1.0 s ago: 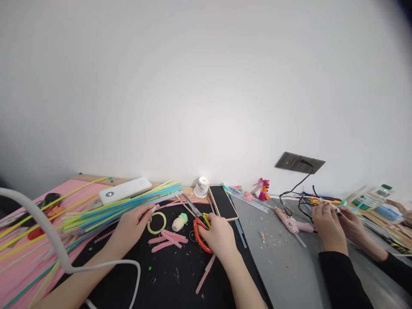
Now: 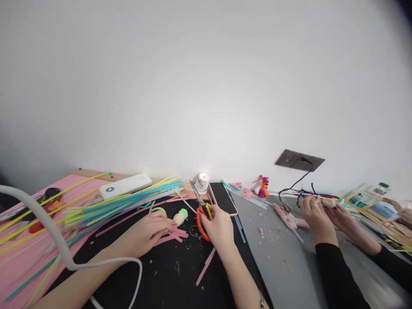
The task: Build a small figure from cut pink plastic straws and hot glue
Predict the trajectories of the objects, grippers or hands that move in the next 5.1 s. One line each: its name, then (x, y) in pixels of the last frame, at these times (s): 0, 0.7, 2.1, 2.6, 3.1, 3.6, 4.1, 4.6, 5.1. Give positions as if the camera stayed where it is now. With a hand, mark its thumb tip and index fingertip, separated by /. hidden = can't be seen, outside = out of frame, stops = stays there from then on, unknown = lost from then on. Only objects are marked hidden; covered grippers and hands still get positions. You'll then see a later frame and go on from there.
scissors with red and yellow handles: (202, 209) (200, 211) (196, 216) (194, 210) stops
pink straw piece: (173, 199) (173, 199) (160, 190) (187, 217) (180, 217) (178, 221) (176, 223) (177, 227) (176, 230)
left hand: (170, 226)/(175, 233) (168, 211)/(174, 207) (154, 199)/(156, 199) (172, 225)/(176, 226) (166, 215)/(167, 209) (167, 212)/(169, 217) (172, 223)/(182, 221) (177, 231)/(177, 238) (177, 233)/(175, 243)
right hand: (203, 213)/(207, 213) (201, 216)/(207, 218) (202, 219)/(205, 218) (203, 207)/(205, 208) (197, 212)/(200, 215) (193, 215)/(196, 215) (182, 223)/(187, 224) (181, 224)/(185, 226) (179, 226)/(181, 227)

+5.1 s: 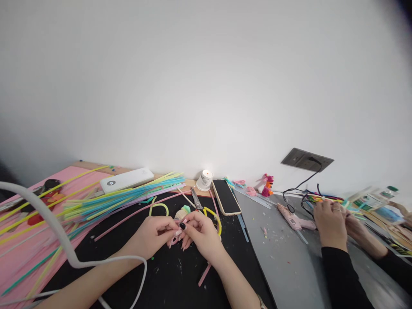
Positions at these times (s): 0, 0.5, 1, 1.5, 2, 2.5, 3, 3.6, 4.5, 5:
pink straw piece: (179, 228) (184, 222) (184, 222) (183, 222) (182, 219) (181, 218) (179, 217) (170, 228) stops
long pink straw: (136, 213) (136, 213) (136, 213) (136, 213) (136, 213) (136, 213) (136, 213) (152, 198) (150, 187) (149, 189)
yellow-green straw loop: (159, 211) (159, 211) (159, 211) (159, 211) (159, 211) (159, 211) (159, 211) (159, 211) (144, 205) (145, 206)
left hand: (179, 231)/(177, 241) (179, 234)/(188, 218) (177, 228)/(186, 222) (176, 224)/(183, 224) (172, 220)/(177, 223) (174, 217)/(172, 218) (169, 209)/(170, 210) (156, 201)/(159, 203) (146, 194)/(151, 187) (145, 196)/(151, 191)
right hand: (182, 224)/(184, 224) (196, 211)/(199, 220) (193, 214)/(197, 221) (192, 214)/(196, 223) (196, 212)/(198, 222) (195, 215)/(194, 227) (196, 216)/(197, 229) (193, 218)/(185, 221) (195, 217)/(194, 230) (194, 218)/(197, 232)

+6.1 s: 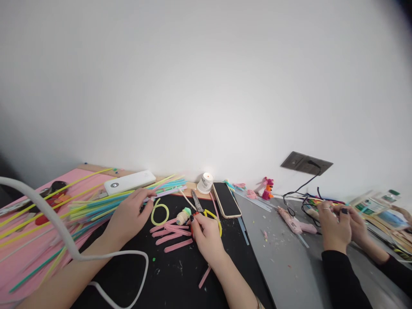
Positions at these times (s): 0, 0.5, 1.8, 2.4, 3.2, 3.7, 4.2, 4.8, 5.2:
long pink straw: (152, 194) (152, 204) (160, 204) (164, 208) (166, 209) (165, 209) (167, 208) (168, 205) (170, 206)
short pink straw piece: (178, 245) (178, 245) (179, 230) (187, 236) (182, 240) stops
left hand: (152, 200)/(156, 197) (156, 195)/(156, 190) (165, 203)/(159, 198) (168, 208)/(162, 202) (169, 208)/(164, 203) (171, 210)/(164, 203) (171, 210)/(162, 204) (180, 227)/(179, 223) (179, 224)/(177, 221)
right hand: (195, 219)/(197, 233) (189, 226)/(183, 229) (187, 234)/(185, 234) (186, 228)/(186, 228) (179, 236)/(180, 234) (176, 237)/(181, 233) stops

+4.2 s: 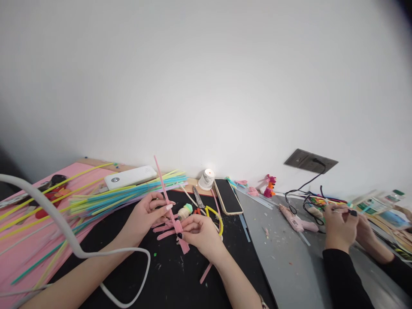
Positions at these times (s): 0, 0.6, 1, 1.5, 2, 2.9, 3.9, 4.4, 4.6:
long pink straw: (168, 205) (170, 202) (172, 203) (155, 194) (164, 202) (192, 211) (198, 210) (203, 212) (202, 214)
short pink straw piece: (182, 237) (183, 236) (182, 237) (186, 230) (176, 224) (178, 225) (183, 228) (181, 222) (182, 222)
left hand: (172, 206)/(163, 200) (181, 223)/(180, 220) (180, 220)/(179, 217) (166, 200)/(162, 195) (173, 208)/(163, 204) (181, 225)/(179, 230) (182, 230)/(180, 236) (179, 223)/(183, 219) (177, 221)/(180, 221)
right hand: (178, 232)/(180, 230) (179, 233)/(182, 229) (177, 234)/(182, 229) (185, 227)/(187, 224) (178, 234)/(175, 229) (191, 216)/(194, 220) (193, 213)/(193, 219) (196, 212)/(197, 218) (195, 212)/(197, 219)

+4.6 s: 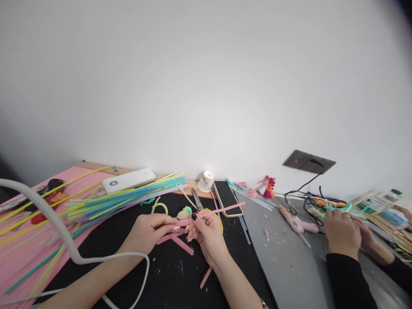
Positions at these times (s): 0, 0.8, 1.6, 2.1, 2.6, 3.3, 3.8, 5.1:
scissors with red and yellow handles: (200, 209) (200, 209) (203, 211) (206, 211) (192, 224) (190, 228) (193, 230) (204, 213)
long pink straw: (202, 216) (206, 220) (177, 194) hidden hidden (178, 198) (178, 200) (187, 199)
short pink straw piece: (181, 225) (176, 229) (162, 208) hidden hidden (164, 213) (164, 215) (156, 202)
left hand: (176, 224)/(180, 224) (176, 226)/(182, 230) (166, 207)/(169, 210) unknown
right hand: (194, 215)/(196, 222) (186, 222)/(188, 226) (213, 224)/(211, 212) (202, 215)/(212, 221) (190, 232)/(201, 232) (190, 238)/(201, 238) (193, 240)/(204, 237) (206, 219)/(208, 218)

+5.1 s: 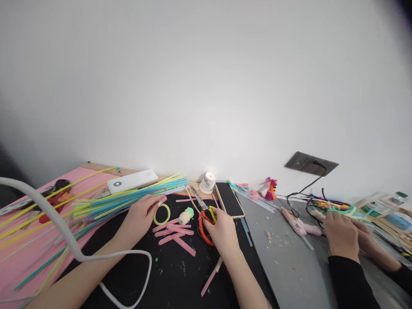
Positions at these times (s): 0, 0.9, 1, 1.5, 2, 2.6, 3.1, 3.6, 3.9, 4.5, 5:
long pink straw: (187, 200) (187, 200) (187, 200) (171, 186) (182, 208) (181, 207) (191, 211) (191, 209) (194, 213) (200, 215) (196, 216)
short pink straw piece: (158, 203) (158, 208) (158, 208) stops
left hand: (162, 202)/(167, 199) (182, 206)/(185, 210) (181, 204)/(184, 208) (158, 187)/(144, 195) (174, 198)/(161, 205) (182, 200)/(184, 206) (185, 206)/(193, 206) (184, 215)/(196, 211) (187, 220)/(201, 215) (186, 226)/(198, 227) (187, 224)/(200, 218)
right hand: (208, 220)/(210, 219) (208, 220)/(211, 214) (208, 219)/(211, 213) (209, 217)/(212, 209) (199, 218)/(196, 212) (195, 222)/(194, 239) (199, 214)/(198, 218) (199, 212)/(197, 217) (197, 214)/(197, 220) (195, 216)/(199, 219) (203, 210)/(205, 218)

